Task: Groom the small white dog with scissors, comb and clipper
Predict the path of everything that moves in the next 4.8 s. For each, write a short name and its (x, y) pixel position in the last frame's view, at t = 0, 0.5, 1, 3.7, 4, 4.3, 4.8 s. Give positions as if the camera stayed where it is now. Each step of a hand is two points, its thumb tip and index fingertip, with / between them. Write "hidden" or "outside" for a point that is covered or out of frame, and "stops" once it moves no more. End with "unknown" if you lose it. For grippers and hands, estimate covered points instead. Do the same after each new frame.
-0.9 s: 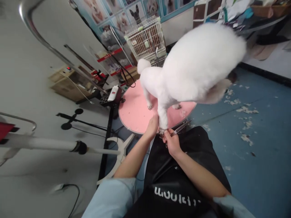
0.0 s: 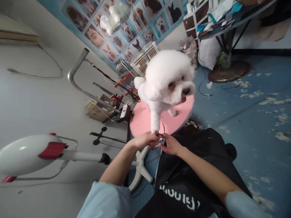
curved silver grooming scissors: (163, 136) (160, 129) (163, 129) hidden (165, 91) (176, 96) (184, 140)
iridescent metal comb: hidden hidden hidden hidden hidden (177, 103) (181, 132)
right hand: (162, 144)/(159, 138) (164, 133)/(159, 131) (167, 129)/(163, 129) unknown

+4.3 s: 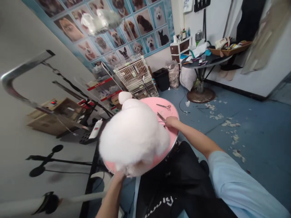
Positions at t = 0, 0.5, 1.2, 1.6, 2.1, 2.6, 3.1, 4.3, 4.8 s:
small white dog: hidden (146, 122) (155, 117) (154, 110) (154, 111) (152, 112) (152, 111) (144, 106) (143, 104)
curved silver grooming scissors: (163, 118) (172, 177) (148, 194) (154, 181) (156, 167) (141, 186) (141, 186) (144, 175) (141, 171)
iridescent metal comb: (162, 122) (168, 157) (155, 149) (152, 149) stops
right hand: (168, 126)/(167, 122) (163, 177)/(166, 179) (145, 184)/(148, 190) (144, 185)/(147, 190) (147, 177)/(148, 175) (129, 212)/(134, 192) (132, 208)/(135, 193) (136, 200)/(137, 186) (132, 192)/(135, 176)

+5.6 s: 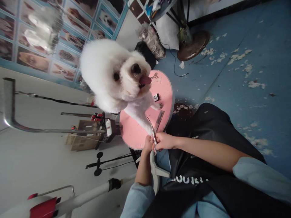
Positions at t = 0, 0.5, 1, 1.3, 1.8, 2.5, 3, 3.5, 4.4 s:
small white dog: (121, 82) (122, 82) (122, 82) (122, 83) (122, 82) (125, 84) (125, 82) (126, 81) (133, 85)
curved silver grooming scissors: (154, 136) (156, 135) (157, 137) (158, 138) (160, 140) (162, 144) (162, 146) (161, 144) (175, 137)
left hand: (157, 136)/(154, 141) (156, 133)/(155, 141) (156, 132)/(154, 141) (156, 132)/(154, 141) (156, 132)/(155, 140) (156, 133)/(155, 140) (157, 134)/(156, 141) (158, 134)/(157, 141) (155, 131)/(158, 134)
right hand: (155, 151)/(153, 146) (157, 150)/(156, 148) (158, 152)/(154, 146) (160, 154)/(155, 146) (163, 155)/(157, 146) (164, 159)/(159, 150) (162, 161)/(160, 152) (162, 158)/(160, 151) (170, 146)/(172, 142)

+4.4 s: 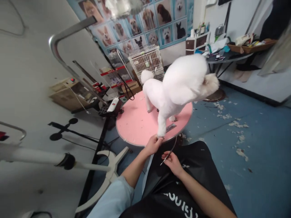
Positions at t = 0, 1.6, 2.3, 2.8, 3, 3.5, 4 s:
small white dog: (170, 91) (139, 102) (129, 98) (132, 102) (133, 100) (131, 100) (127, 99)
curved silver grooming scissors: (170, 153) (206, 149) (160, 121) (161, 128) (169, 129) (169, 128) (163, 140)
iridescent metal comb: (170, 128) (192, 139) (144, 110) (143, 121) (146, 126) (153, 129) (144, 131)
left hand: (160, 136)/(159, 140) (160, 105)/(162, 111) (147, 121)/(148, 123) (146, 124)/(149, 128) (146, 127)/(149, 131) (138, 124)/(144, 129) (138, 133)/(144, 136)
right hand: (161, 159)/(164, 156) (194, 142)/(192, 143) (157, 116)/(157, 119) (156, 119)/(158, 122) (162, 127)/(166, 130) (166, 126)/(167, 127) (169, 145)/(167, 146)

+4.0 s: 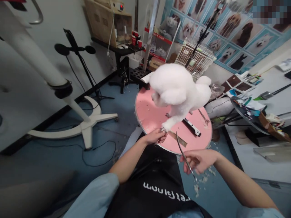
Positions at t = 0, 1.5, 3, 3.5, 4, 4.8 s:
small white dog: (181, 94) (184, 88) (185, 88) (185, 87) (185, 88) (183, 93)
curved silver grooming scissors: (185, 157) (181, 140) (178, 148) (175, 150) (174, 156) (171, 132)
left hand: (167, 132)/(165, 136) (164, 133)/(161, 137) (166, 137)/(167, 139) (165, 140)/(167, 139) (164, 140)/(168, 138) (171, 136)/(162, 134)
right hand: (194, 171)/(182, 164) (196, 146)/(181, 148) (188, 156)/(175, 155) (184, 162)/(172, 158) (182, 169)/(170, 163) (159, 131)/(161, 132)

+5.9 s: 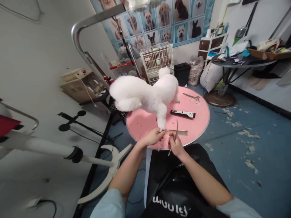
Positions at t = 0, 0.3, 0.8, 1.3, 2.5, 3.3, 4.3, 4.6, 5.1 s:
curved silver grooming scissors: (175, 137) (167, 139) (161, 132) (161, 128) (166, 129) (167, 132) (169, 137) (175, 133) (149, 180)
iridescent metal comb: (178, 133) (178, 133) (178, 133) (178, 133) hidden hidden (172, 133) (169, 132) (142, 161)
left hand: (165, 132)/(162, 137) (159, 133)/(154, 137) (152, 130)/(146, 133) (152, 131)/(147, 134) (153, 133)/(152, 135) (153, 137)/(152, 138) (149, 136)/(147, 138) (146, 135)/(146, 136) (138, 134)/(139, 135)
right hand: (167, 136)/(167, 136) (159, 145)/(161, 140) (163, 140)/(157, 129) (166, 131)/(161, 122) (175, 132)/(167, 124) (176, 133)/(169, 127) (169, 134)/(167, 131) (184, 137)/(183, 135) (156, 163)/(157, 165)

